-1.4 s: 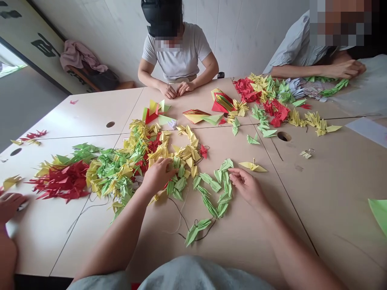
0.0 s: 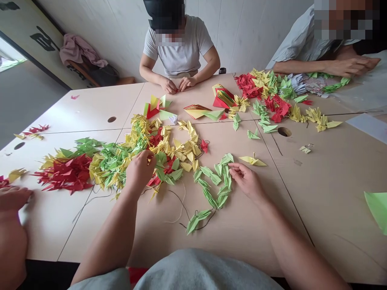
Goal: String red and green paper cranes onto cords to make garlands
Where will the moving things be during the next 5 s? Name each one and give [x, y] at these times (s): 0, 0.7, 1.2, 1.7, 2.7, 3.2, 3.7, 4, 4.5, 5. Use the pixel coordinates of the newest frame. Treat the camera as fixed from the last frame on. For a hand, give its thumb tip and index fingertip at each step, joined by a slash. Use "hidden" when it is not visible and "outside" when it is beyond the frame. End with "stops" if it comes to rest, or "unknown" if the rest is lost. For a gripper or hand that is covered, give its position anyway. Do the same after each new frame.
string of green paper cranes: [208, 186] [206, 186] [205, 183] [215, 188] [221, 187] [227, 189] [224, 192] [223, 188] [222, 181] [224, 180]
left hand: [154, 157]/[154, 158] [166, 155]/[165, 154] [196, 160]/[193, 160] [204, 173]/[208, 173] [199, 200]/[200, 198] [205, 213]/[204, 214] [201, 203]/[209, 198] [187, 198]/[193, 196] [189, 186]/[192, 179] [187, 182]/[191, 167]
right hand: [230, 170]/[227, 166] [229, 169]/[228, 166] [203, 189]/[210, 166] [233, 177]/[227, 174] [262, 188]/[260, 187] [269, 187]/[267, 187] [245, 201]/[252, 179] [225, 224]/[223, 198] [214, 225]/[211, 194] [214, 221]/[212, 197]

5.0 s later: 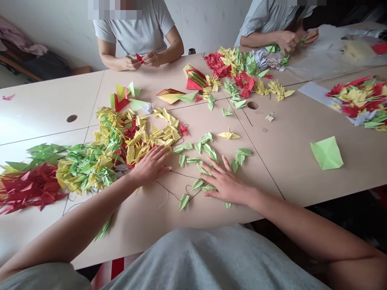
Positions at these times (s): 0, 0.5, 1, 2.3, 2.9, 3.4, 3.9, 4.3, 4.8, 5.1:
string of green paper cranes: [207, 160] [211, 169] [211, 169] [211, 169] [211, 169] [210, 165] [211, 163] [212, 163] [211, 161] [210, 158]
left hand: [172, 168]/[173, 154] [173, 222]/[184, 198] [172, 232]/[182, 212] [162, 207]/[154, 191] [177, 189]/[180, 177] [172, 181]/[175, 184] [162, 189]/[167, 180] [168, 187]/[171, 190] [178, 168]/[178, 160] [178, 154]/[179, 153]
right hand: [201, 195]/[197, 176] [240, 219]/[228, 194] [246, 214]/[233, 209] [250, 212]/[233, 207] [246, 214]/[230, 202] [217, 191]/[210, 184] [198, 202]/[192, 191] [198, 197]/[191, 191] [203, 191]/[197, 186] [211, 187]/[205, 181]

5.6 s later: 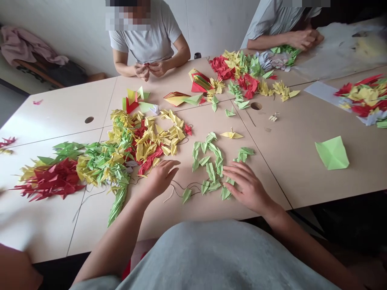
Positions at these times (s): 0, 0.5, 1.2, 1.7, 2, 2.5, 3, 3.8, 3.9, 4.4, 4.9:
left hand: [179, 168]/[182, 164] [171, 193]/[175, 183] [199, 197]/[198, 189] [205, 199]/[200, 182] [196, 189]/[196, 182] [203, 191]/[197, 193] [197, 186]/[196, 195] [196, 209]/[194, 203] [196, 203]/[192, 197] [202, 181]/[201, 168] [201, 178]/[200, 166]
right hand: [224, 183]/[220, 174] [225, 193]/[222, 183] [207, 193]/[201, 190] [206, 190]/[200, 190] [209, 187]/[205, 187] [207, 187]/[208, 190] [208, 188]/[207, 190] [223, 185]/[220, 179] [229, 180]/[226, 174] [234, 174]/[234, 162] [236, 177]/[232, 168]

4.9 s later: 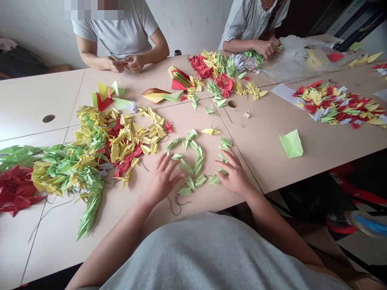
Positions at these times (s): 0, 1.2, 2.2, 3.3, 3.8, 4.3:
left hand: [182, 175]/[181, 163] [180, 188]/[183, 189] [174, 182]/[178, 177] [178, 185]/[176, 173] [167, 173]/[171, 169] [164, 174]/[166, 170]
right hand: [216, 171]/[211, 163] [195, 183]/[195, 189] [188, 184]/[187, 185] [190, 186]/[190, 190] [190, 188]/[191, 192] [195, 190]/[197, 190]

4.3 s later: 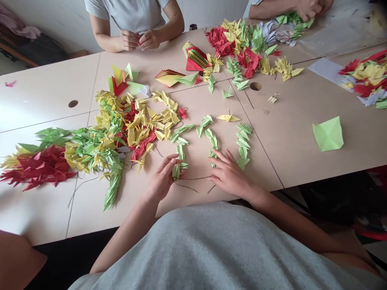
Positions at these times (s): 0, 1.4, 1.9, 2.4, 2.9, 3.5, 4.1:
single green paper crane: hidden hidden hidden hidden [190, 111] [211, 92] [206, 94]
left hand: [177, 159]/[179, 156] [193, 161]/[193, 148] [194, 138]/[195, 132] [190, 126]/[190, 122] [193, 112]/[189, 115] [203, 105]/[202, 97] [201, 115]/[196, 108]
right hand: [207, 177]/[209, 178] [209, 164]/[205, 153] [218, 157]/[215, 148] [197, 139]/[193, 132] [203, 124]/[199, 115] [216, 99]/[214, 79] [218, 97]/[215, 87]

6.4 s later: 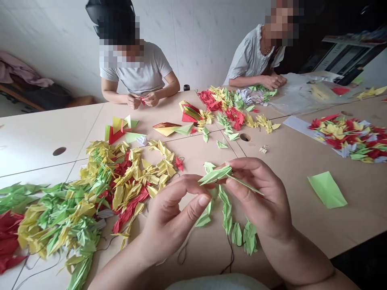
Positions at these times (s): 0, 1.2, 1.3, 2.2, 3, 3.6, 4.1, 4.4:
single green paper crane: [218, 175] [206, 180] [206, 179] [211, 206] stops
left hand: [206, 198]/[209, 201] [197, 186]/[198, 181] [196, 184]/[201, 181] [213, 214]/[203, 201] [213, 210]/[205, 196] [212, 199]/[200, 190] [215, 216]/[197, 195] [202, 200]/[193, 188]
right hand: [227, 182]/[227, 167] [213, 180]/[208, 178] [214, 178]/[206, 178] [211, 216]/[227, 213] [213, 207]/[230, 208] [210, 198]/[227, 207] [214, 215]/[237, 213] [220, 207]/[232, 214]

